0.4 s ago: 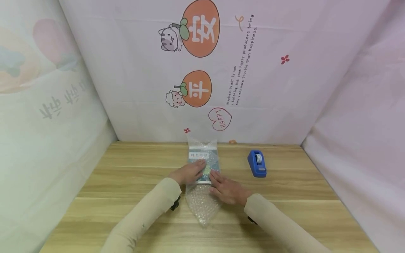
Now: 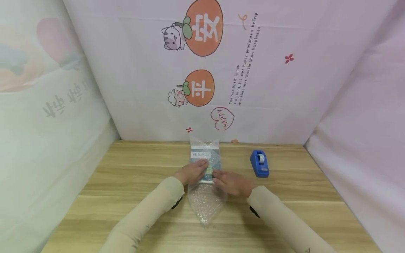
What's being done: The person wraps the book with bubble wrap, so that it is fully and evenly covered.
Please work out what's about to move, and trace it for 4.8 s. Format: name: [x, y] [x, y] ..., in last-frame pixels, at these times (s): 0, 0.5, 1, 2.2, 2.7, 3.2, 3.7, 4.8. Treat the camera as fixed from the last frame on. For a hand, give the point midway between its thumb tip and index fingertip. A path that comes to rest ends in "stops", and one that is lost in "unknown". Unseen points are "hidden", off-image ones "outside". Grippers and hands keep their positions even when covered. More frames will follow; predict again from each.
clear bubble wrap sheet: [206, 183] [206, 183] [207, 183] [206, 182] [206, 182] [207, 181] [206, 173] [206, 165]
left hand: [210, 168] [210, 168] [210, 168] [206, 202] [208, 207] [204, 212] [205, 195] [205, 159]
right hand: [217, 176] [220, 163] unknown

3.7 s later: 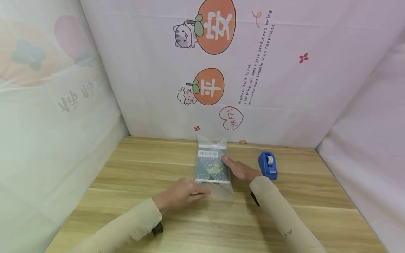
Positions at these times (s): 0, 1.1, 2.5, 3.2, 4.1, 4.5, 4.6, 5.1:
clear bubble wrap sheet: [213, 173] [213, 164] stops
left hand: [212, 195] [213, 158] [214, 160] [214, 160] [213, 160] [213, 159] [213, 158] [214, 165]
right hand: [228, 156] [228, 156] [228, 156] [223, 162] [219, 172] stops

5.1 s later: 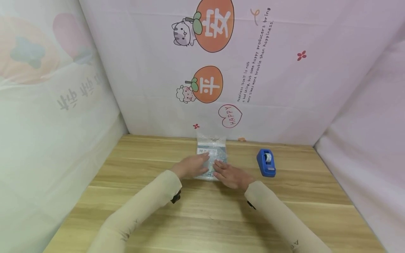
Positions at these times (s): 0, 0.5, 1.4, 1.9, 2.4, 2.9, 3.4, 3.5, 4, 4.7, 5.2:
left hand: [213, 163] [215, 175] stops
right hand: [218, 168] [218, 169] [218, 166] [219, 159] [226, 149] [229, 141] [231, 139] [231, 139] [229, 139] [220, 133] [213, 133]

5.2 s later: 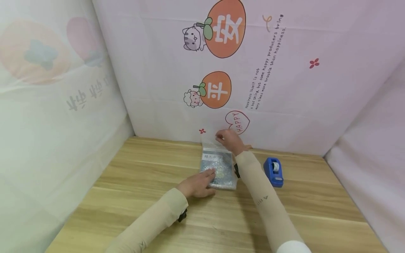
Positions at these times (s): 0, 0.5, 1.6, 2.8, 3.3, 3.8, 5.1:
left hand: [220, 182] [219, 181] [219, 180] [216, 172] [214, 166] [218, 168] [219, 170]
right hand: [220, 139] [222, 148] [224, 164] [224, 172] stops

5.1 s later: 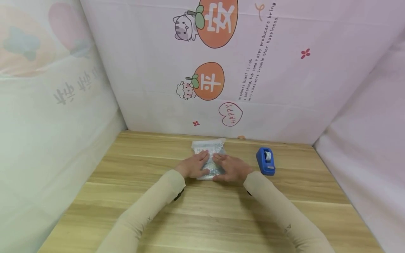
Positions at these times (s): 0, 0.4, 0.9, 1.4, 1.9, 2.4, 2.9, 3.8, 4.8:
right hand: [216, 167] [220, 158] [246, 153] [269, 158] [278, 163] [277, 168] [274, 169] [278, 170] [280, 163]

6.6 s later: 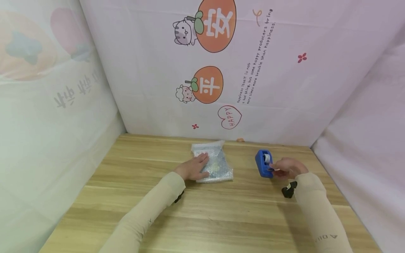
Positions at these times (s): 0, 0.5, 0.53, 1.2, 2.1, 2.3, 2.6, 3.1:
strip of clear tape: [270, 166] [269, 168] [269, 168] [269, 171] [270, 179] [270, 181] [270, 178] [270, 177]
right hand: [277, 167] [276, 172] [276, 172] [278, 175] [275, 184] stops

